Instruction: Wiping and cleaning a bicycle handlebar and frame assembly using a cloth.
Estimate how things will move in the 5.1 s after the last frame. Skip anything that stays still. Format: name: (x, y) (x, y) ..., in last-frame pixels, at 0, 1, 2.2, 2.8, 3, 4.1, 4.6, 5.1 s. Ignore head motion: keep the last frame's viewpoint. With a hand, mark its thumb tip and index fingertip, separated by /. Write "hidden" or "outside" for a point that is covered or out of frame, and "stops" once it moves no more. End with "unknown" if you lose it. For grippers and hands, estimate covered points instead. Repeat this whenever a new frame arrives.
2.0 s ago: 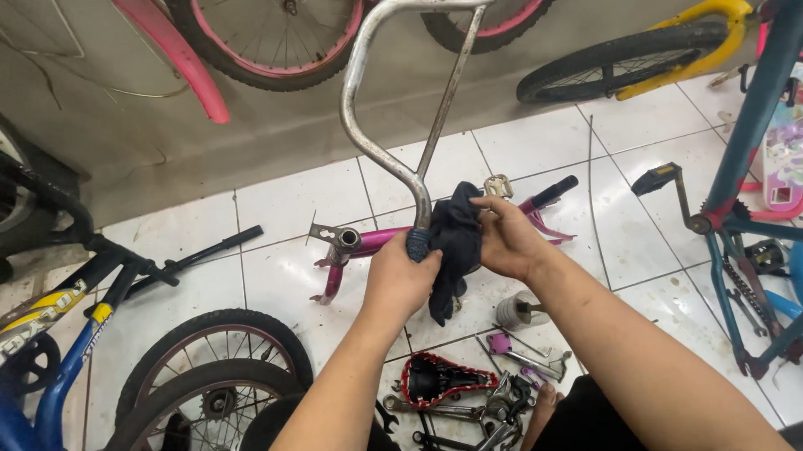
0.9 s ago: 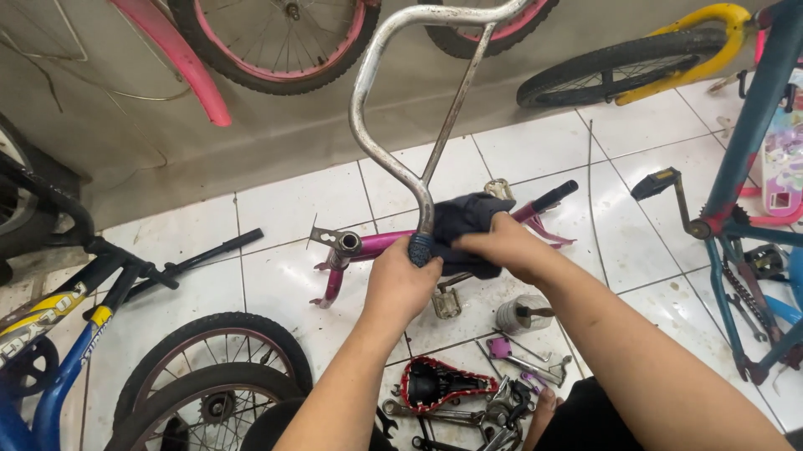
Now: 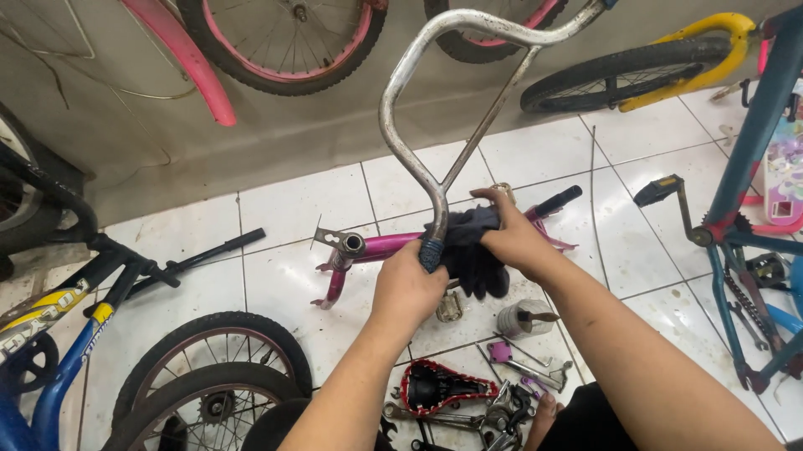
silver handlebar with blue grips: (404, 70) (392, 70) (414, 83) (411, 103) (404, 142) (434, 185) stops
dark cloth: (472, 251) (447, 242) (481, 245) (472, 244) (479, 280) (476, 297) (475, 300) (450, 274)
left hand: (443, 269)/(433, 262) (439, 272)/(434, 262) (455, 281)/(456, 272) (451, 286)/(449, 279) (447, 301)/(446, 297) (414, 337)/(419, 327) (406, 332)/(408, 315) (429, 320)/(415, 325)
right hand: (470, 241)/(471, 193) (455, 212)/(449, 194) (468, 185)/(469, 168) (455, 210)/(455, 191) (450, 236)/(445, 218) (445, 265)/(444, 250) (447, 273)/(440, 255) (437, 279)/(435, 259)

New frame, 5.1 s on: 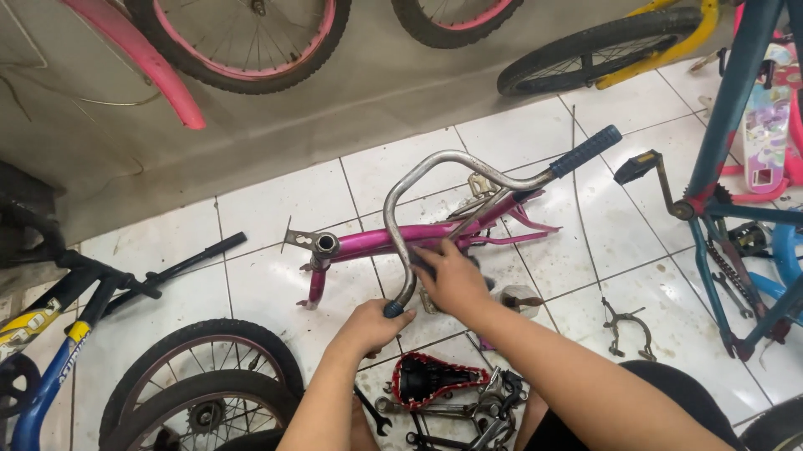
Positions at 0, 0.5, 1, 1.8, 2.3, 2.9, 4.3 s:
dark cloth: (429, 266) (433, 271) (435, 275) (491, 292) (492, 308) (520, 262) (489, 316)
left hand: (410, 314)/(397, 319) (403, 325)/(398, 332) (401, 322)/(396, 332) (402, 328)/(395, 332) stops
right hand: (416, 271)/(413, 251) (423, 269)/(420, 248) (424, 270)/(421, 244) (474, 234)/(467, 214) (455, 249)/(446, 231) (460, 252)/(451, 224) (445, 250)/(441, 237)

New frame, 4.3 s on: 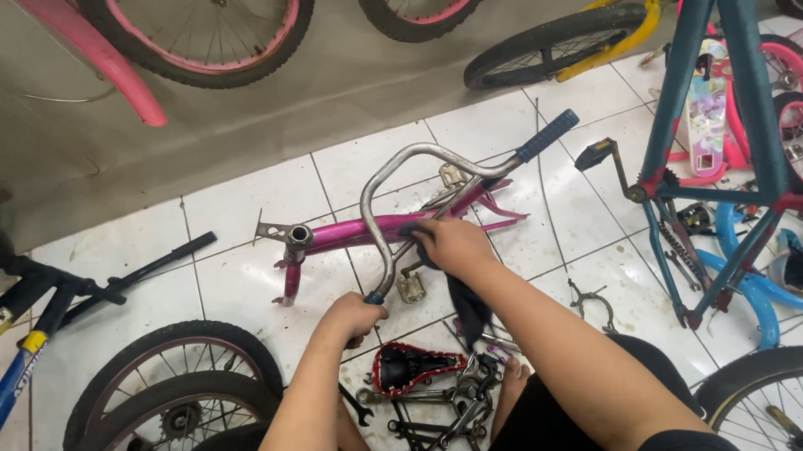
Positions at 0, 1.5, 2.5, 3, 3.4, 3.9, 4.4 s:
dark cloth: (463, 298) (422, 266) (435, 256) (445, 243) (476, 264) (475, 255) (478, 253)
right hand: (419, 236)/(414, 225) (413, 250)/(408, 232) (430, 236)/(424, 219) (437, 230)/(429, 211) (450, 214)/(443, 200) (456, 207)/(450, 189) (461, 201)/(457, 188)

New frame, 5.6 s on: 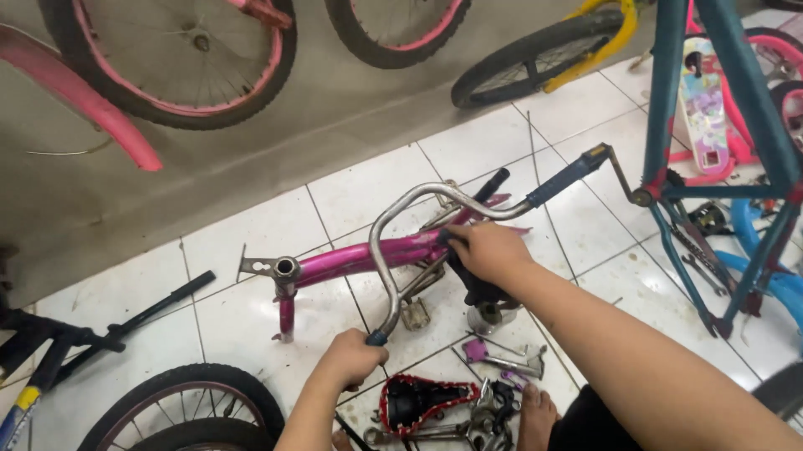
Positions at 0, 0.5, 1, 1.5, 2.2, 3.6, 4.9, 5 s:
silver handlebar with blue grips: (398, 205) (386, 198) (373, 189) (375, 189) (392, 187) (426, 177) (427, 189) (426, 190)
dark cloth: (474, 281) (463, 279) (454, 272) (453, 273) (460, 277) (487, 273) (500, 280) (509, 288)
left hand: (380, 358)/(376, 361) (373, 352)/(368, 356) (375, 344)/(369, 349) (382, 342)/(375, 347) (391, 337)/(388, 345) (423, 326)/(414, 334) (425, 337)/(419, 324) (426, 338)/(416, 317)
right hand: (453, 240)/(447, 227) (444, 240)/(437, 225) (436, 235)/(429, 215) (436, 234)/(429, 212) (444, 238)/(436, 217) (477, 222)/(476, 203) (478, 237)/(470, 216) (480, 240)/(469, 220)

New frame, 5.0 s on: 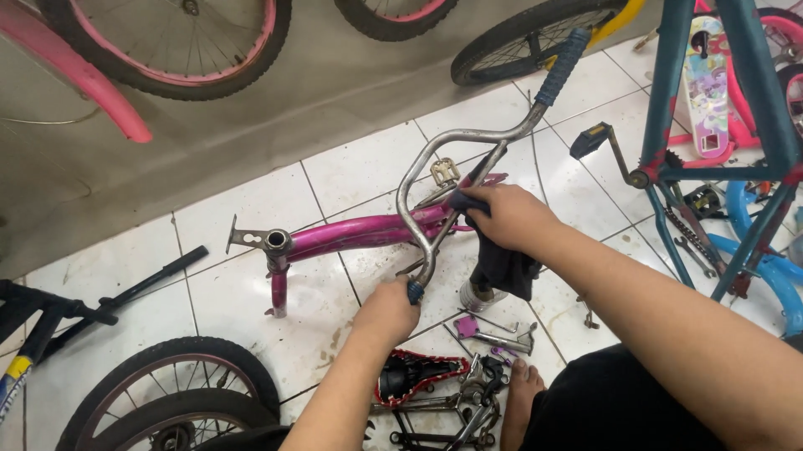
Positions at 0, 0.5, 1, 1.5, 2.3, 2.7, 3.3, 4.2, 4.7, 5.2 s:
silver handlebar with blue grips: (419, 160) (424, 164) (432, 168) (445, 175) (448, 176) (433, 170) (426, 159) (424, 160) (436, 172) (452, 187)
dark cloth: (501, 259) (493, 241) (498, 244) (493, 259) (494, 226) (484, 269) (498, 235) (501, 226) (489, 240) (496, 223)
left hand: (416, 308)/(408, 288) (422, 309)/(410, 294) (424, 305)/(412, 282) (425, 306)/(416, 293) (426, 311)/(419, 301) (412, 307)/(405, 298) (405, 303)/(398, 294) (391, 303)/(400, 293) (410, 306)/(411, 301) (420, 300)/(412, 281)
right hand: (473, 211)/(463, 191) (471, 213)/(456, 193) (474, 211)/(463, 192) (458, 228)/(450, 211) (485, 189)/(478, 172) (456, 227)/(449, 213) (480, 180)/(476, 167) (480, 179)/(474, 169) (467, 203)/(456, 191) (477, 181)/(471, 166)

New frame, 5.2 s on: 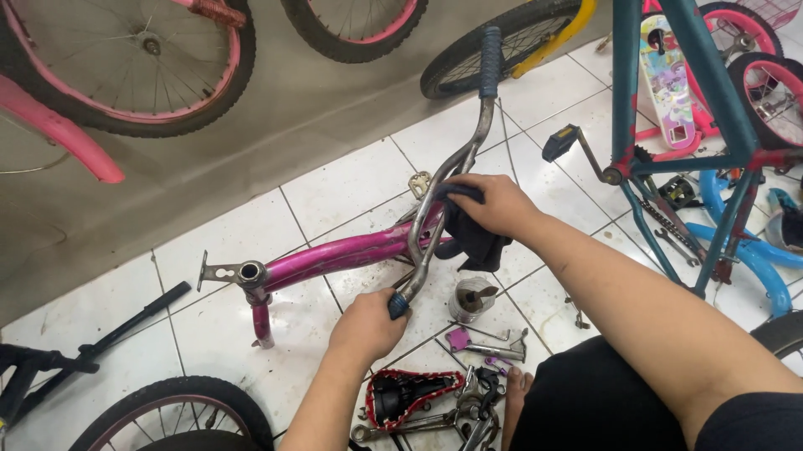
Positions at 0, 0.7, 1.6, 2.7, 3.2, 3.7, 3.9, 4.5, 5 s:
silver handlebar with blue grips: (427, 203) (425, 209) (354, 188) (303, 180) (207, 199) (137, 280) (121, 283) (125, 292) (150, 286)
dark cloth: (474, 234) (483, 241) (436, 252) (395, 263) (329, 294) (287, 351) (278, 354) (295, 344) (322, 315)
left hand: (403, 320)/(395, 301) (402, 324)/(395, 306) (315, 344)/(317, 328) (214, 325)/(218, 293) (113, 419)/(101, 396) outside outside outside outside
right hand: (452, 195)/(445, 180) (464, 201)/(456, 187) (414, 218)/(409, 198) (364, 229)/(360, 206) (297, 273)/(288, 244) (241, 337)/(228, 304) (231, 340)/(218, 309) (244, 324)/(229, 300) (280, 276)/(261, 250)

